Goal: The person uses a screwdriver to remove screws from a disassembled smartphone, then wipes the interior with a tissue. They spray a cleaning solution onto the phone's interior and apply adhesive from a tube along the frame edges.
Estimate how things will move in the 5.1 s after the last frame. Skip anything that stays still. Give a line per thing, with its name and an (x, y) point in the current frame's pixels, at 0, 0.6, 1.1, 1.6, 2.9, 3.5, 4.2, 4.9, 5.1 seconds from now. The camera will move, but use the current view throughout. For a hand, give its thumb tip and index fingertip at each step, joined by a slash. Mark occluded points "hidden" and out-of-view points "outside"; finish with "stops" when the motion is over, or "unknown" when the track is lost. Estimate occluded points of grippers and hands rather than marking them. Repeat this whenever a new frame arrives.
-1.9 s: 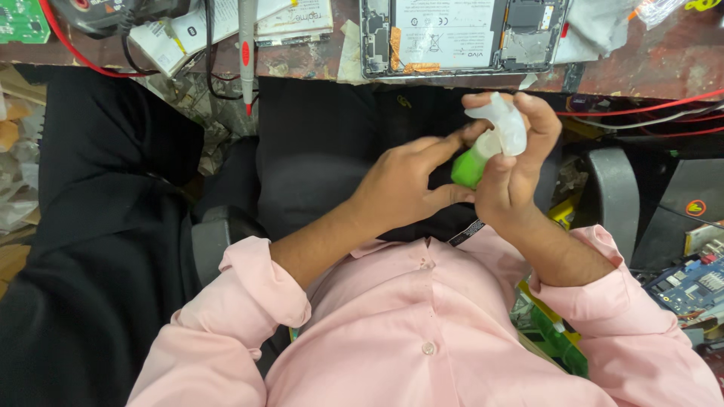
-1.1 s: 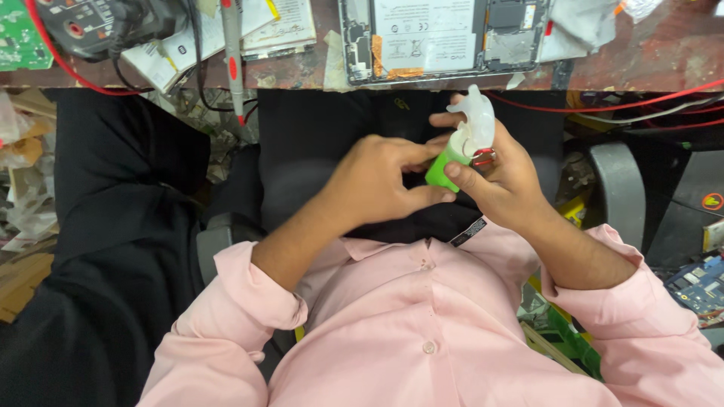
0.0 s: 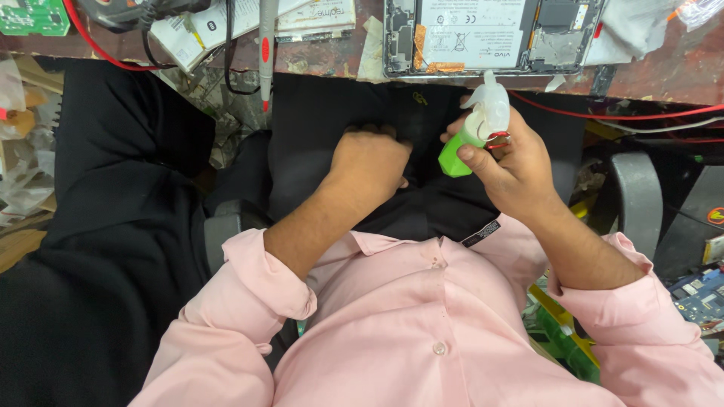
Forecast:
green spray bottle with white trigger: (474, 128) (463, 130) (465, 129) (455, 133) (444, 134) (435, 133) (458, 134) (522, 133) (540, 139)
left hand: (401, 181)/(396, 155) (402, 182)/(398, 156) (407, 181)/(402, 159) (412, 179)/(403, 163) (412, 184)/(406, 184) (412, 189)/(413, 188) (410, 188)/(410, 185) (409, 179)/(409, 181) (406, 177)/(408, 177)
right hand: (462, 149)/(466, 114) (448, 150)/(455, 109) (449, 147)/(459, 106) (440, 150)/(454, 106) (429, 147)/(444, 104) (418, 149)/(433, 106) (443, 148)/(458, 103) (510, 146)/(517, 110) (535, 150)/(531, 112)

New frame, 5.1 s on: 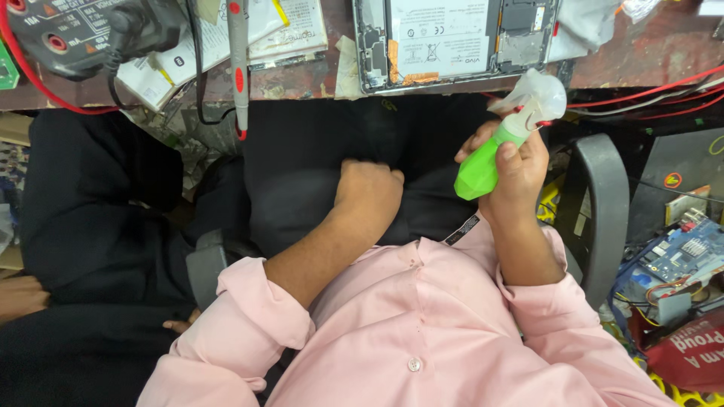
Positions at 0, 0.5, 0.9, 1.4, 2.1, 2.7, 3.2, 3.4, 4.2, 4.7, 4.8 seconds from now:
green spray bottle with white trigger: (511, 133) (528, 134) (538, 125) (549, 115) (559, 126) (486, 155) (481, 146) (480, 139) (521, 191) (485, 181) (478, 186)
disassembled smartphone: (455, 38) (455, 38) (455, 38) (455, 38) (455, 38) (455, 38) (440, 27) (453, 41) (408, 186) (482, 189) (491, 197)
left hand: (387, 185)/(388, 185) (387, 186)/(388, 182) (387, 184)/(388, 180) (388, 183)/(390, 179) (391, 184)/(392, 183) (444, 103)/(463, 8) (400, 71)/outside (410, 78)/outside (403, 180)/(395, 123) (423, 170)/(443, 121) (426, 176)/(445, 127)
right hand: (509, 145)/(498, 109) (533, 146)/(508, 110) (549, 134)/(513, 107) (563, 120)/(520, 103) (548, 148)/(542, 91) (463, 177)/(497, 92) (459, 164)/(483, 75) (461, 157)/(483, 69) (525, 215)/(485, 151) (475, 219)/(471, 133) (472, 224)/(468, 139)

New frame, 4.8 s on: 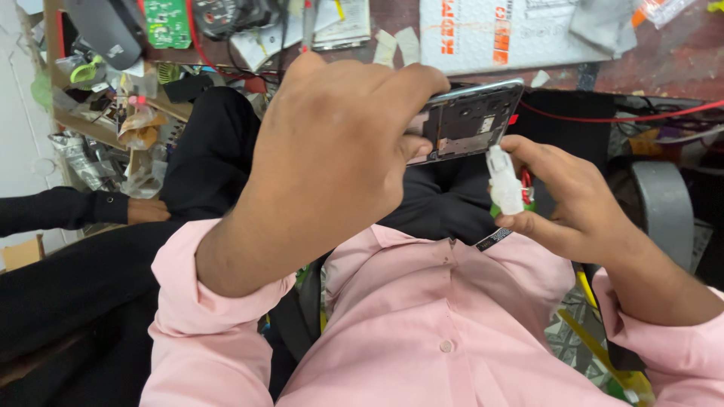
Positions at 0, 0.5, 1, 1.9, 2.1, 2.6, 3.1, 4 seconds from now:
green spray bottle with white trigger: (507, 187) (510, 184) (517, 183) (527, 184) (527, 182) (599, 157) (547, 218) (572, 198)
disassembled smartphone: (436, 127) (454, 134) (462, 139) (460, 148) (461, 150) (444, 113) (425, 51) (440, 75)
left hand: (423, 136)/(434, 90) (434, 148)/(446, 104) (428, 134)/(439, 126) (407, 149)/(429, 146) (408, 152)/(431, 146) (437, 127)/(419, 91) (408, 73)/(401, 41) (417, 112)/(407, 99)
right hand: (496, 223)/(503, 140) (498, 219)/(507, 144) (503, 217)/(510, 149) (514, 217)/(518, 144) (512, 216)/(520, 144) (571, 190)/(597, 104) (525, 245)/(547, 158) (562, 232)/(552, 143)

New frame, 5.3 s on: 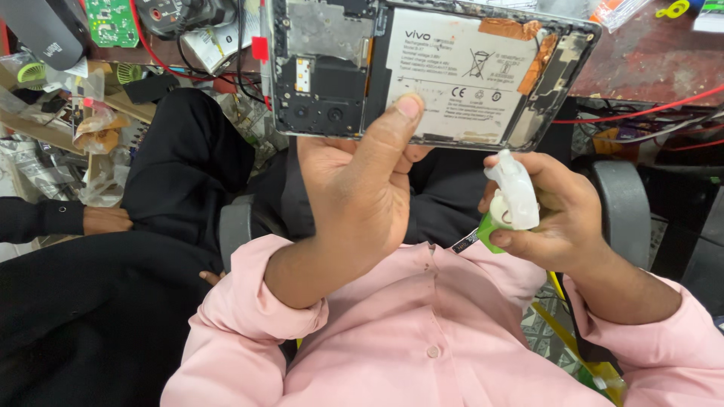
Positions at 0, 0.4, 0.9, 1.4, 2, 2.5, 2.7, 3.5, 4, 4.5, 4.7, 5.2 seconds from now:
green spray bottle with white trigger: (508, 203) (508, 205) (497, 209) (573, 211) (605, 166) (518, 197) (485, 212) (471, 220) (469, 224) (467, 231) stops
disassembled smartphone: (430, 75) (472, 83) (501, 90) (478, 69) (485, 94) (455, 73) (485, 83) (506, 90) (517, 98) (519, 104) (523, 102) (517, 97)
left hand: (404, 113)/(401, 103) (434, 122)/(440, 107) (461, 128)/(472, 116) (443, 105)/(446, 90) (385, 106)/(420, 80) (386, 107)/(389, 83) (405, 114)/(410, 99) (388, 124)/(421, 109) (390, 137)/(435, 113) (384, 148)/(437, 112) (388, 153)/(443, 123) (375, 144)/(437, 112)
right hand: (491, 243)/(494, 164) (490, 248)/(500, 163) (480, 248)/(493, 167) (536, 236)/(566, 146) (598, 197)/(573, 128) (501, 228)/(507, 144) (472, 241)/(472, 164) (459, 257)/(461, 179) (457, 260)/(462, 182) (459, 257)/(459, 187) stops

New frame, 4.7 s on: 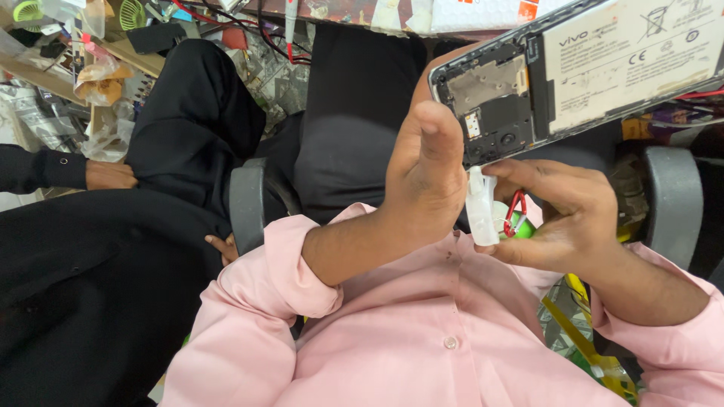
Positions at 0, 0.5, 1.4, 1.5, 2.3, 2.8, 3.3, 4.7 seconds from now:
green spray bottle with white trigger: (494, 215) (493, 217) (505, 228) (514, 222) (651, 177) (627, 172) (508, 206) (514, 221)
disassembled smartphone: (588, 70) (579, 64) (579, 63) (582, 61) (605, 89) (528, 60) (485, 42) (464, 42)
left hand: (423, 121)/(483, 92) (407, 110)/(476, 79) (393, 94)/(474, 75) (396, 88)/(477, 78) (456, 129)/(515, 94) (485, 119)/(482, 78) (475, 120)/(443, 75) (457, 114)/(425, 60)
right hand: (481, 240)/(493, 166) (483, 246)/(489, 166) (501, 253)/(493, 169) (496, 248)/(502, 163) (643, 217)/(613, 114) (585, 213)/(609, 112) (490, 247)/(504, 162) (493, 247)/(518, 159)

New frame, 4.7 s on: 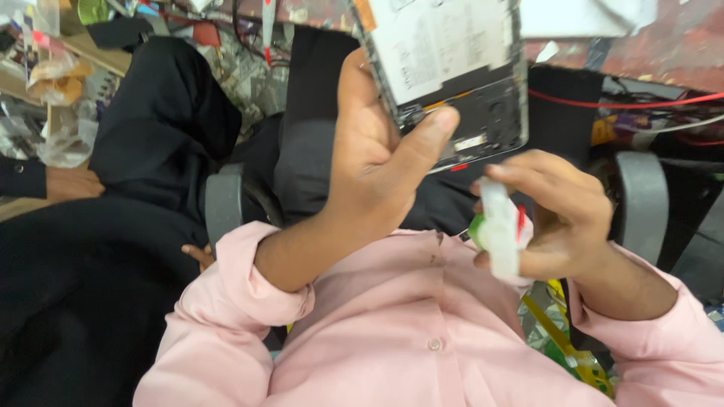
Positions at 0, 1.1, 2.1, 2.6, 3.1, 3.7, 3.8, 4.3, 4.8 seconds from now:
green spray bottle with white trigger: (498, 228) outside outside stops
disassembled smartphone: (447, 51) outside outside stops
white adhesive tube: hidden hidden hidden hidden hidden (510, 203) (507, 197) (518, 141) (519, 173)
left hand: (440, 121)/(408, 67) (427, 60)/outside (419, 43)/outside (453, 81)/(464, 34) (497, 178)/(460, 139) (479, 185)/(484, 159) (475, 180)/(477, 153) (439, 134)/(449, 119) (500, 185)/(511, 155)
right hand: (476, 252)/(499, 165) (647, 52)/outside outside outside unknown

